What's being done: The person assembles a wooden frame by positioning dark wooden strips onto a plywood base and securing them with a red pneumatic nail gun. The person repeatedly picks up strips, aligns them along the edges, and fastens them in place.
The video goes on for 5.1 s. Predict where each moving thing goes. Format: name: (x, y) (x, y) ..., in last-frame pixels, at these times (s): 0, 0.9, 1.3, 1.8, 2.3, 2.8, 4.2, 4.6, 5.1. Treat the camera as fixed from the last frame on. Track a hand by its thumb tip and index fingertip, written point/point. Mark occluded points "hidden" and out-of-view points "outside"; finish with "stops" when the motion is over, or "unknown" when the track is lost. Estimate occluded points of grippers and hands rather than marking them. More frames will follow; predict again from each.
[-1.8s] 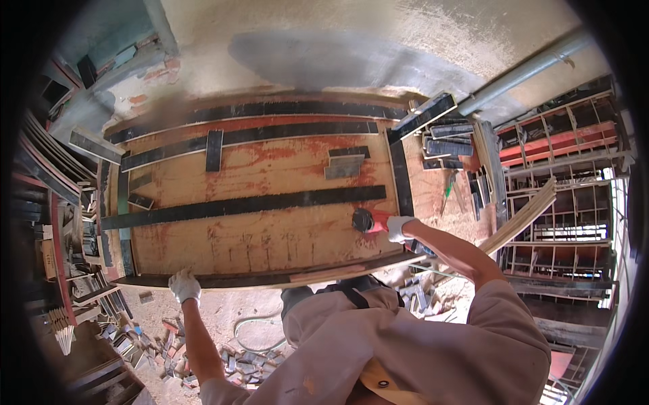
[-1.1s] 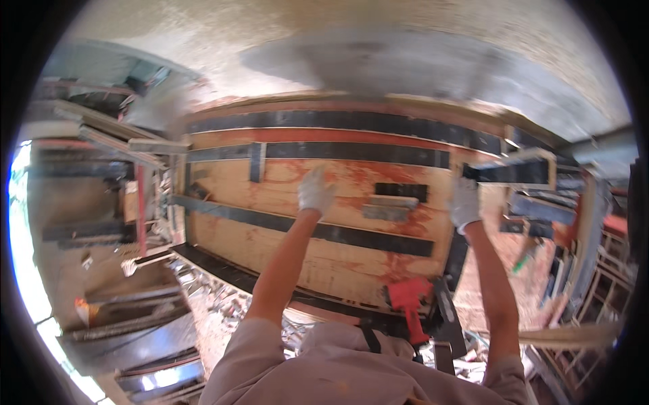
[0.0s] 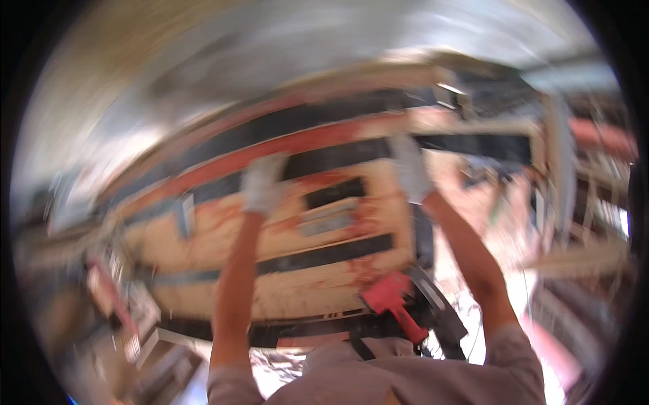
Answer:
long dark wooden strip: (238, 182) (267, 171) (247, 177) (281, 174) (283, 170) stops
short black plywood block: (335, 192) (335, 192) (335, 192) (335, 192) (335, 192) (335, 192) (389, 146) stops
left hand: (291, 183)/(286, 152) (272, 185)/(267, 157) (295, 177)/(290, 147) (376, 157)/(378, 127) (376, 154)/(377, 127) (356, 164)/(350, 139) (382, 159)/(387, 142) (382, 160)/(382, 146) (375, 161)/(382, 141)
right hand: (398, 160)/(395, 140) (391, 181)/(412, 155) (387, 179)/(412, 151) (386, 179)/(415, 153) stops

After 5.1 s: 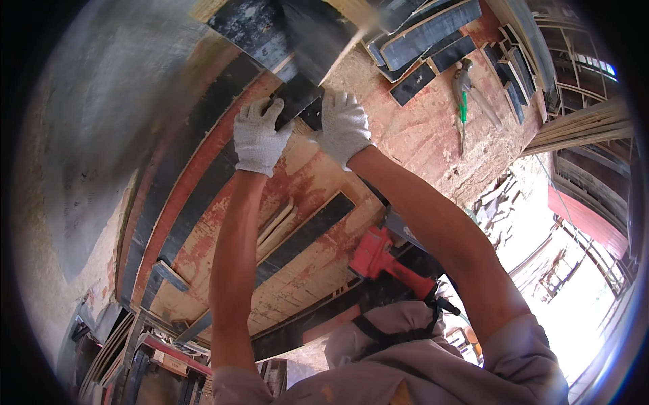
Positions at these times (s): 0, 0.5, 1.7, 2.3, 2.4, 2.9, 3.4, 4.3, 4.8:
red pneumatic nail gun: (379, 257) (379, 257) (387, 249) (385, 249) (389, 228) (333, 150) (342, 146) (343, 142) (345, 140)
short black plywood block: (292, 99) (290, 101) (293, 96) (299, 94) (299, 95) (297, 96) (298, 99) (280, 115) (280, 115)
left hand: (289, 125)/(281, 101) (290, 123)/(282, 100) (295, 98)/(275, 89) (294, 92)/(278, 89) (291, 91)/(275, 90) (285, 93)/(273, 91) (287, 91)/(274, 91) (262, 151)/(238, 126) (262, 151)/(240, 127)
right hand: (309, 137)/(332, 93) (313, 135)/(330, 91) (399, 259)/(403, 232) (404, 269)/(394, 215) (400, 249)/(395, 189) (345, 157)/(345, 121) (354, 158)/(357, 121) (359, 160)/(360, 127) (359, 163)/(354, 126)

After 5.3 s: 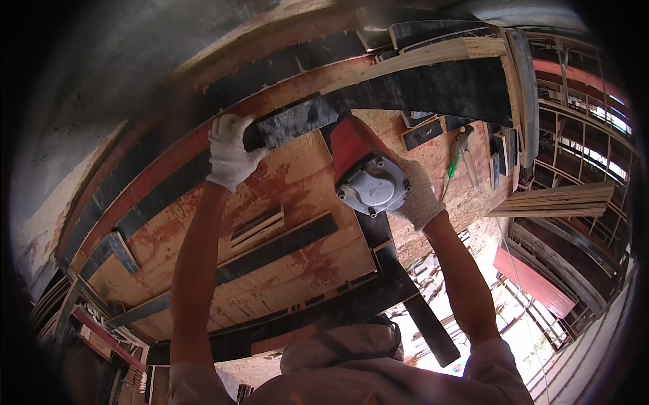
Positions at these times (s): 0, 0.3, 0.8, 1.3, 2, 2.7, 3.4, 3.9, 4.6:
red pneumatic nail gun: (365, 167) (368, 166) (348, 161) (337, 162) (383, 157) (412, 216) (428, 231) (394, 217) (378, 193)
short black plywood block: (296, 120) (299, 120) (284, 126) (289, 122) (303, 117) (298, 103) (298, 103) hidden hidden
short grey plywood block: (257, 222) (257, 222) (257, 222) (257, 222) (257, 222) (266, 215) (305, 155) (344, 114) (347, 109)
left hand: (263, 150)/(255, 114) (280, 151)/(269, 112) (282, 150)/(268, 114) (278, 150)/(268, 116) (278, 150)/(268, 113) (263, 218)/(254, 193) (301, 140)/(288, 130) (333, 109)/(321, 95) (346, 110)/(300, 64)
right hand: (367, 190)/(372, 148) (367, 194)/(378, 149) (324, 193)/(323, 185) (317, 193)/(316, 188) (358, 182)/(361, 190) (385, 242)/(388, 258) (406, 244)/(406, 262) (375, 226)/(364, 215) (351, 195)/(346, 196)

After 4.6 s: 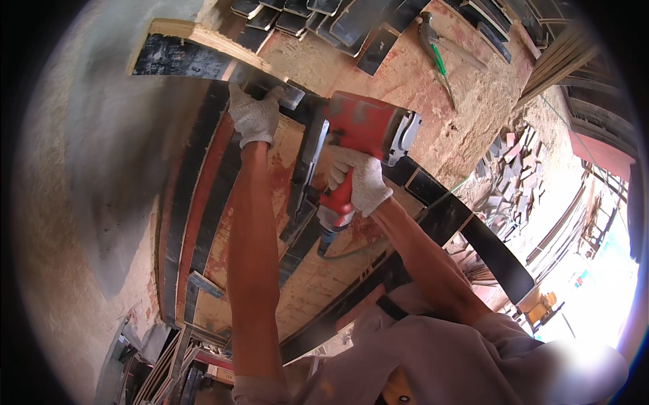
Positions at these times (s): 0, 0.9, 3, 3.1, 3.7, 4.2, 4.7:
red pneumatic nail gun: (363, 134) (353, 137) hidden (607, 231) (501, 155) (439, 153) (431, 151)
short grey plywood block: (272, 89) (268, 88) (276, 105) (276, 105) hidden hidden hidden
short grey plywood block: hidden hidden (298, 213) (347, 220) (426, 189) (432, 193) (432, 193)
left hand: (287, 86)/(232, 81) (287, 86)/(243, 77) (314, 217)/(293, 206) (352, 216)/(337, 208) (418, 205)/(418, 196) (423, 194)/(422, 195) (425, 193)/(422, 193)
right hand: (337, 150)/(334, 153) (330, 155)/(339, 169) (611, 292)/(612, 292) (588, 232)/(591, 233) (502, 181)/(499, 167) (462, 174)/(454, 166) (455, 163)/(457, 168)

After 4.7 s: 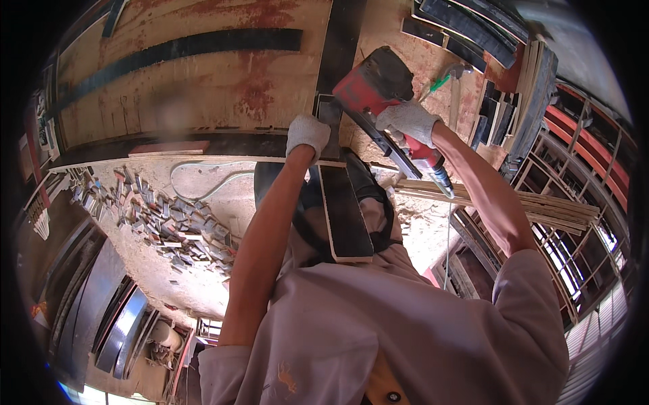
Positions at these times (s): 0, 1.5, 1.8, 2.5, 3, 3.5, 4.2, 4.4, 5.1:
red pneumatic nail gun: (375, 93) (363, 118) (362, 119) (407, 175) (246, 218) (92, 92) (83, 86) stops
short dark plywood block: (115, 17) (115, 17) (115, 17) (115, 17) (115, 17) (115, 17) (118, 12) (125, 7) (76, 66)
left hand: (320, 128)/(316, 130) (355, 233)/(355, 222) (352, 233)/(353, 223) (371, 210)/(370, 190) (148, 182)/(143, 169) (95, 197)/(95, 188) (34, 173)/(35, 168) (35, 132)/(35, 126) (71, 51)/(68, 54)
right hand: (378, 121)/(375, 126) (392, 145)/(396, 147) (393, 144)/(398, 144) (410, 184)/(410, 187) (290, 220)/(293, 223) (142, 68)/(150, 60) (124, 26)/(151, 6) (128, 20)/(148, 6) unknown

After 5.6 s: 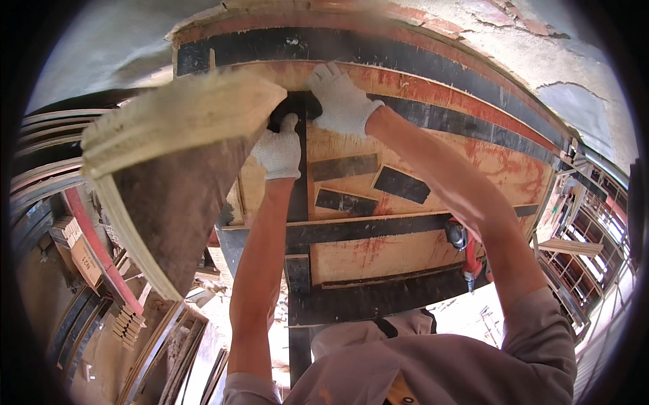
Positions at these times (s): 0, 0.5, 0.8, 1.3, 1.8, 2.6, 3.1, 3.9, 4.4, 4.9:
red pneumatic nail gun: (463, 240) (463, 240) (463, 240) (463, 240) (463, 240) (466, 223) (430, 176) (347, 118) (371, 136) (432, 137)
long dark wooden strip: (451, 122) (452, 125) (465, 128) stops
short dark plywood block: (402, 185) (402, 185) (399, 184) (316, 109) (308, 109) (315, 109) (313, 110) (284, 110) (296, 109) (315, 111)
left hand: (294, 116)/(261, 109) (298, 118)/(267, 113) (295, 110)/(265, 114) (304, 114)/(259, 101) (305, 127)/(260, 103) (307, 124)/(271, 117) (309, 119)/(279, 128) (296, 121)/(274, 110) (302, 122)/(269, 105) (307, 126)/(266, 104)
right hand: (320, 113)/(314, 88) (318, 117)/(309, 86) (407, 199)/(413, 166) (351, 130)/(328, 107) (342, 123)/(326, 98) (453, 243)/(482, 226) (412, 217)/(402, 210) (323, 155)/(326, 161) (349, 171)/(356, 184) (417, 160)/(409, 157)

